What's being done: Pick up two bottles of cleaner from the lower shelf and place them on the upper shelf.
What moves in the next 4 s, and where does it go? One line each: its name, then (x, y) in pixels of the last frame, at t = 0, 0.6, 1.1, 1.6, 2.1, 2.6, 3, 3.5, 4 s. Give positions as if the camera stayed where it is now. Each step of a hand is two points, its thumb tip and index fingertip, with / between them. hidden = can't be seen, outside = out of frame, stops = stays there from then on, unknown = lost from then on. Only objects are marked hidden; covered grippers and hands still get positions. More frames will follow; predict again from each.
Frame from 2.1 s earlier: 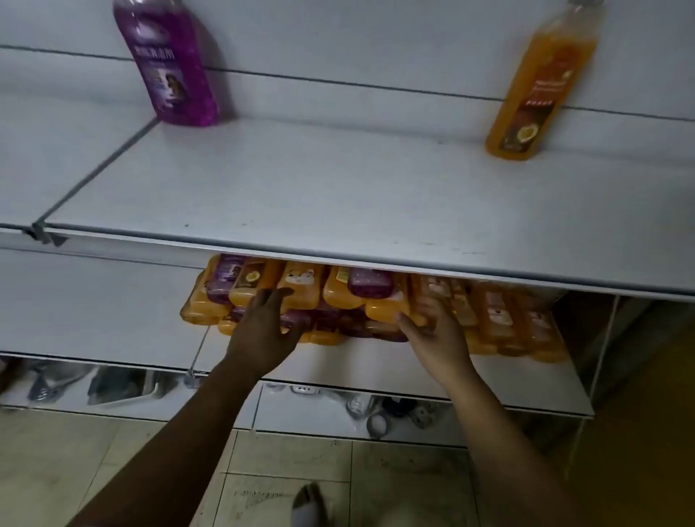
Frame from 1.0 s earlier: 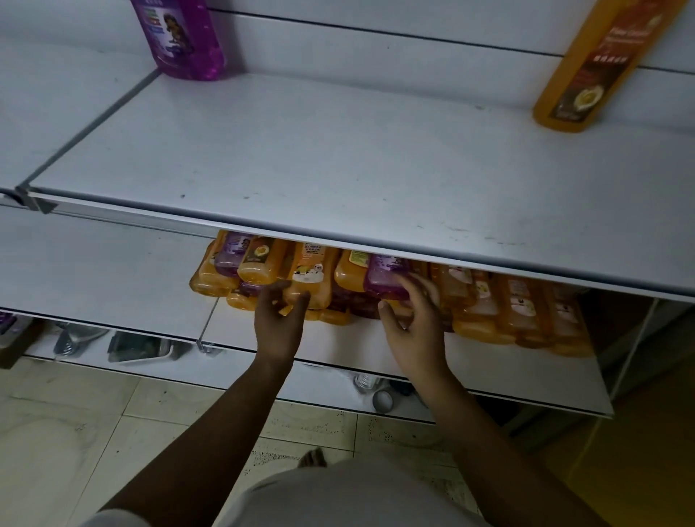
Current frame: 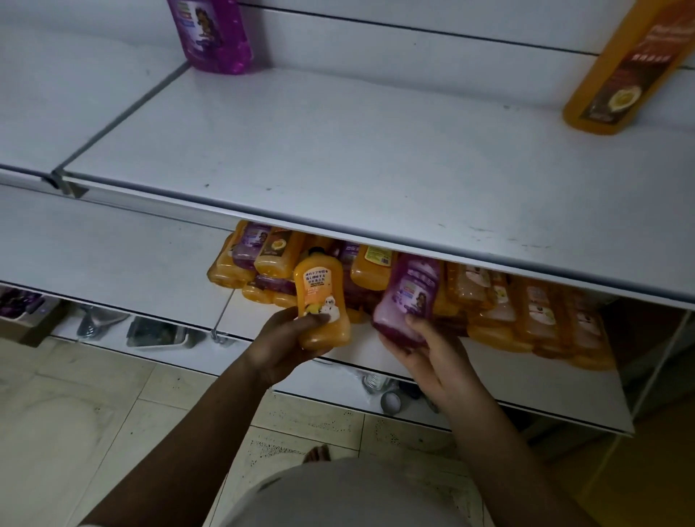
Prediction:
wide orange cleaner bottle with black cap: (320, 297) (243, 399) (28, 247) outside outside outside outside outside outside
purple cleaner bottle with white cap: (408, 298) (400, 374) (284, 188) outside outside outside (240, 7) stops
left hand: (329, 319)/(324, 302) (275, 411)/(236, 363) (95, 278)/(4, 196) outside outside outside outside outside unknown
right hand: (403, 322)/(404, 306) (386, 418)/(387, 357) (259, 264)/(280, 200) outside (252, 36)/outside (256, 44)/outside outside outside outside

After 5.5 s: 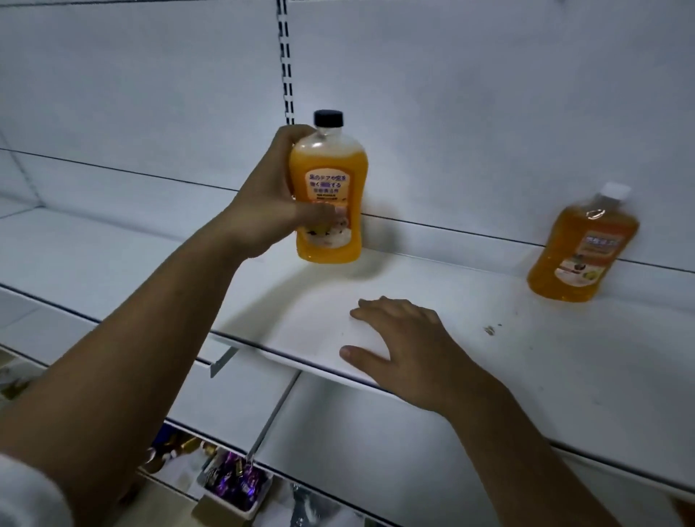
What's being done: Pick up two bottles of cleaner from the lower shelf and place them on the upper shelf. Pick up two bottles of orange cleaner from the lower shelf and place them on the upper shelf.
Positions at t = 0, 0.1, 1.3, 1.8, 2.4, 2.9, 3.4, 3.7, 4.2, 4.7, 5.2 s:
wide orange cleaner bottle with black cap: (328, 191) (345, 187) (376, 212) stops
left hand: (337, 218)/(318, 145) (351, 213)/(338, 141) (377, 214)/(389, 146) (375, 299)/(383, 254) outside outside outside outside outside outside outside
right hand: (344, 347)/(348, 309) (344, 346)/(348, 310) (346, 343)/(352, 305) (363, 345)/(372, 312) outside unknown

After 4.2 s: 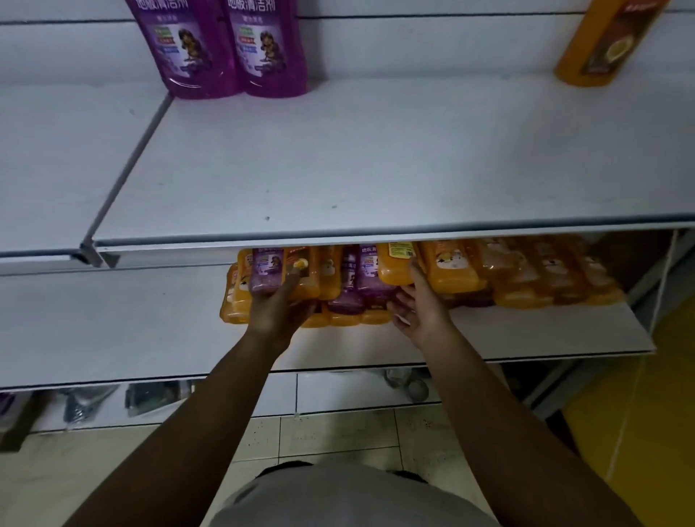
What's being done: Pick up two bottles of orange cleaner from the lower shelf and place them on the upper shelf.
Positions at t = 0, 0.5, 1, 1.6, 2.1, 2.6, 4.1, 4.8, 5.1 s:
slim orange cleaner bottle with dark label: (301, 272) (302, 286) (302, 323) (399, 348) outside outside outside hidden hidden
wide orange cleaner bottle with black cap: (399, 263) (404, 279) (412, 316) (616, 381) outside outside outside (495, 248) outside
left hand: (304, 272)/(290, 265) (306, 298)/(302, 286) (343, 370)/(319, 323) (426, 397)/(407, 332) outside outside outside (235, 419)/(143, 302) outside
right hand: (405, 260)/(393, 284) (405, 294)/(405, 296) (400, 364)/(403, 315) (603, 429)/(606, 362) outside outside outside (598, 374)/(493, 251) outside

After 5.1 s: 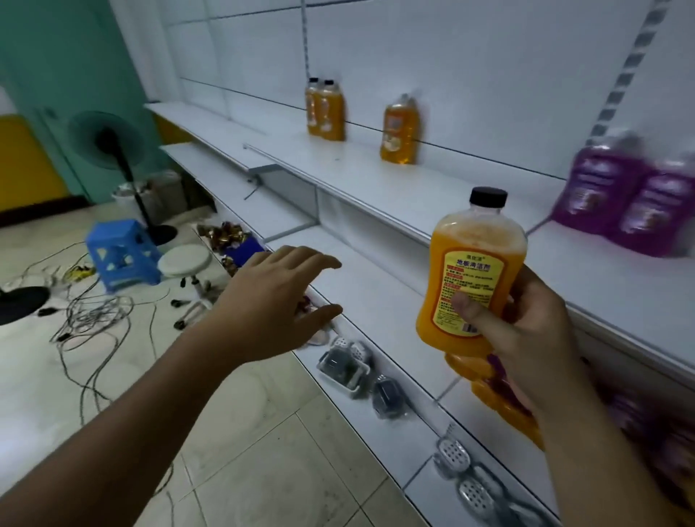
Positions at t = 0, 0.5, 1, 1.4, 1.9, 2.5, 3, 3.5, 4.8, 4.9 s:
wide orange cleaner bottle with black cap: (471, 276) (319, 197) (292, 156) (282, 141) (310, 117) (343, 108) (335, 116) (334, 115) (347, 115) (347, 115)
left hand: (343, 306)/(339, 259) (256, 234)/(254, 211) (244, 202)/(242, 188) (239, 171)/(248, 164) (282, 139)/(288, 132) (291, 140)/(296, 141) stops
right hand: (453, 303)/(463, 278) (301, 207)/(316, 197) (277, 160)/(290, 157) (268, 142)/(288, 135) (297, 117)/(318, 110) (330, 95)/(356, 98) (322, 111)/(350, 97) (315, 106)/(349, 95) (341, 123)/(357, 93) (340, 123)/(358, 93)

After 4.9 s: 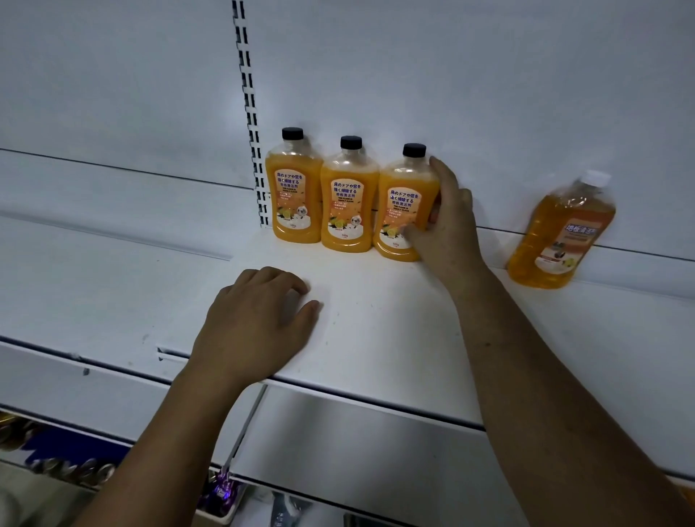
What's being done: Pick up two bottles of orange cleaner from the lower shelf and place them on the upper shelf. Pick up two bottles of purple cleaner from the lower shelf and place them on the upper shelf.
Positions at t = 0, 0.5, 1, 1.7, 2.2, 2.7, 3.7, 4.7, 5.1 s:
left hand: (317, 298)/(305, 286) (354, 319)/(340, 279) outside outside outside outside outside unknown
right hand: (399, 223)/(434, 162) (455, 290)/(496, 224) outside outside outside outside outside outside outside

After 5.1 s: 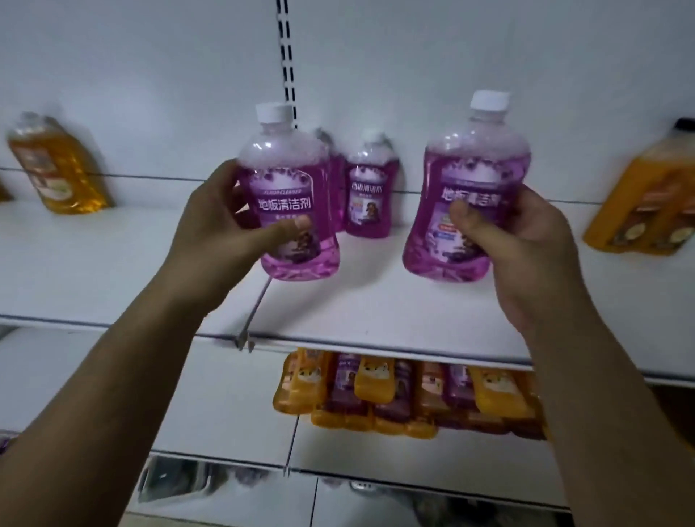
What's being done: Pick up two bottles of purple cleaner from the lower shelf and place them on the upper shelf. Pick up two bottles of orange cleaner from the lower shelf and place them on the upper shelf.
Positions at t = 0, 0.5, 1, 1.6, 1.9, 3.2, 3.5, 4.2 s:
purple cleaner bottle with white cap: (288, 198) (308, 197) (307, 204) (311, 203) (316, 211) stops
purple cleaner bottle with white cap: (467, 193) (440, 177) (432, 199) (431, 197) (433, 205) stops
wide orange cleaner bottle with black cap: (309, 376) (309, 376) (309, 376) (309, 376) (309, 376) (310, 371) (308, 374) (249, 437)
wide orange cleaner bottle with black cap: (376, 378) (376, 378) (376, 378) (376, 378) (376, 378) (372, 369) (368, 370) (342, 422)
left hand: (309, 229)/(279, 168) (314, 205)/(296, 157) (314, 211)/(294, 163) (314, 214)/(282, 153) (315, 219)/(280, 153) (317, 383)/(296, 365) (311, 381)/(289, 372) (248, 476)/(262, 446)
right hand: (450, 207)/(462, 181) (418, 173)/(450, 150) (413, 197)/(443, 170) (416, 202)/(467, 171) (428, 207)/(464, 169) (366, 378)/(385, 373) (364, 384)/(379, 380) (339, 467)/(332, 434)

